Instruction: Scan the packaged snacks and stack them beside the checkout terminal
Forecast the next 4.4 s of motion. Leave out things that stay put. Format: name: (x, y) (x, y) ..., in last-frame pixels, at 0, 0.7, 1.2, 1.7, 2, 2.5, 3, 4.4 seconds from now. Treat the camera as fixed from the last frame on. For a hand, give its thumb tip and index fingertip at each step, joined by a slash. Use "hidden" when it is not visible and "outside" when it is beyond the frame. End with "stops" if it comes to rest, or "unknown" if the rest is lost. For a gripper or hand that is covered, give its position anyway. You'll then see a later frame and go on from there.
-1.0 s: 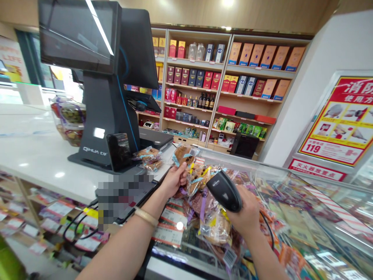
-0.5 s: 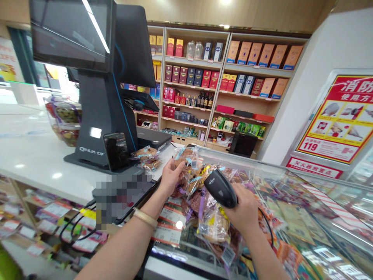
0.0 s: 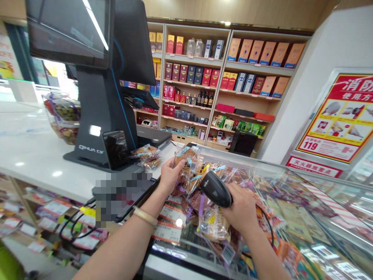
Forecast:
black handheld barcode scanner: (216, 190) (218, 190) (219, 189) (219, 188) (219, 188) (222, 186) stops
brown snack in blue-trimmed clear wrapper: (188, 158) (148, 152) stops
dark snack in purple-trimmed wrapper: hidden (177, 188) (177, 188) (183, 183) (175, 165) (181, 157) (190, 161) (169, 166)
left hand: (187, 161)/(184, 161) (159, 152)/(156, 153) (156, 153)/(157, 154) (181, 190)/(183, 168) (180, 161)/(180, 162) (187, 163)/(187, 157) (196, 169)/(193, 161) unknown

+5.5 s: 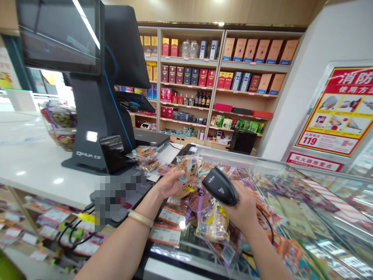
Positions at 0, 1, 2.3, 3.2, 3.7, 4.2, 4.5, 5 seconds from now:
brown snack in blue-trimmed clear wrapper: (188, 166) (164, 167) (164, 167) (164, 167) hidden hidden hidden hidden
pastry in yellow-trimmed clear wrapper: (185, 191) (185, 191) (182, 171) (188, 165) (168, 163) (163, 167) stops
left hand: (186, 172)/(190, 163) (172, 164)/(176, 161) (182, 163)/(189, 163) (192, 171)/(191, 164) (176, 162)/(175, 158) (169, 162)/(181, 162) (188, 177)/(193, 172) (187, 185)/(196, 166)

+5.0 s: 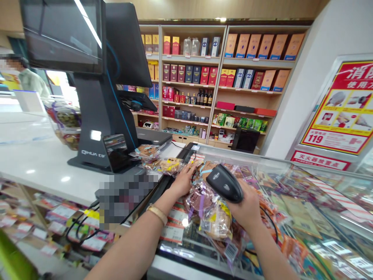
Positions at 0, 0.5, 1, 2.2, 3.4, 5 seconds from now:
black handheld barcode scanner: (225, 184) (225, 183) (229, 179) (234, 178) (231, 179) (224, 183)
pastry in yellow-trimmed clear wrapper: (195, 165) (190, 155) (195, 156) (168, 161) stops
brown snack in blue-trimmed clear wrapper: hidden (207, 171) (207, 171) (207, 171) (195, 161) hidden
left hand: (189, 184)/(198, 165) (189, 166)/(182, 151) (191, 168)/(187, 153) (202, 180)/(200, 161) (192, 165)/(190, 165) unknown
right hand: (226, 193)/(228, 192) (226, 192)/(228, 192) (228, 189)/(229, 185) (232, 187)/(234, 184) (229, 187)/(233, 186) (227, 192)/(227, 187)

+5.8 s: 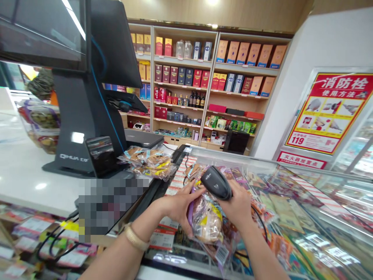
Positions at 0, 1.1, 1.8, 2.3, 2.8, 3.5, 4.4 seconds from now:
black handheld barcode scanner: (216, 183) (218, 183) (209, 189) (211, 188) (212, 188) (219, 184) (229, 180)
dark snack in purple-trimmed wrapper: (194, 201) (183, 165) (184, 163) (180, 160) (158, 155) stops
round bun in yellow-trimmed clear wrapper: (208, 222) (208, 222) (208, 222) (208, 222) (208, 222) (208, 222) (190, 177)
left hand: (189, 242)/(206, 187) (179, 165)/(180, 164) (181, 168)/(180, 165) (177, 164)/(176, 162) (163, 160)/(166, 159) (196, 188)/(196, 178) (195, 182)/(195, 167)
right hand: (218, 191)/(219, 188) (217, 191)/(221, 187) (216, 199)/(212, 192) (216, 198)/(214, 192) (217, 198)/(215, 193) (218, 191)/(222, 189) (226, 187)/(231, 189)

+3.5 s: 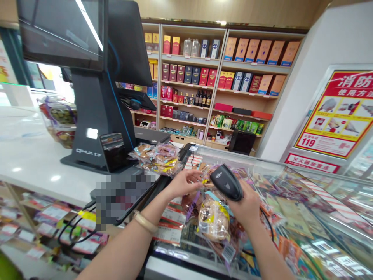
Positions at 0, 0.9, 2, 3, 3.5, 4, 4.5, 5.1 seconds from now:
black handheld barcode scanner: (226, 183) (237, 180) (216, 189) (218, 187) (224, 184) (227, 182) stops
round bun in yellow-trimmed clear wrapper: (214, 219) (197, 175) (188, 164) (150, 149) stops
dark snack in purple-trimmed wrapper: (191, 203) (191, 203) (191, 203) (191, 203) (191, 203) (194, 200) (192, 202) (183, 165)
left hand: (202, 186)/(203, 176) (202, 180)/(201, 165) (187, 165)/(180, 155) (153, 154)/(147, 146) (159, 157)/(151, 146) (195, 202)/(191, 188) (187, 186)/(184, 191) (189, 172)/(187, 172)
right hand: (225, 190)/(228, 188) (233, 186)/(238, 188) (221, 198)/(219, 195) (223, 196)/(220, 190) (224, 192)/(226, 189) (223, 190)/(230, 190) (223, 190)/(229, 188) (227, 190)/(230, 187)

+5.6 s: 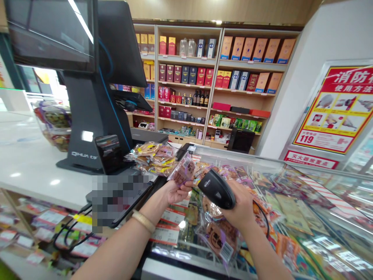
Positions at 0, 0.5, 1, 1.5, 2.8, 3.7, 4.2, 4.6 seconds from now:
black handheld barcode scanner: (217, 190) (220, 187) (221, 186) (221, 186) (231, 182) (229, 182) (225, 182) (215, 187)
dark snack in purple-trimmed wrapper: (184, 170) (188, 171) (168, 147) (148, 147) stops
dark snack in purple-trimmed wrapper: hidden hidden hidden hidden (206, 179) (204, 186) (189, 166) (185, 164)
left hand: (191, 181)/(190, 179) (191, 176)/(190, 179) (164, 151)/(158, 147) (150, 152)/(136, 147) (180, 165)/(179, 159) (205, 201)/(205, 173) (191, 168)/(186, 166) (184, 163)/(181, 161)
right hand: (218, 196)/(218, 191) (222, 194)/(221, 190) (222, 193)/(223, 190) (222, 193)/(224, 190) (228, 189)/(232, 186) (229, 189)/(230, 186) (225, 190)/(227, 187) (222, 196)/(220, 192)

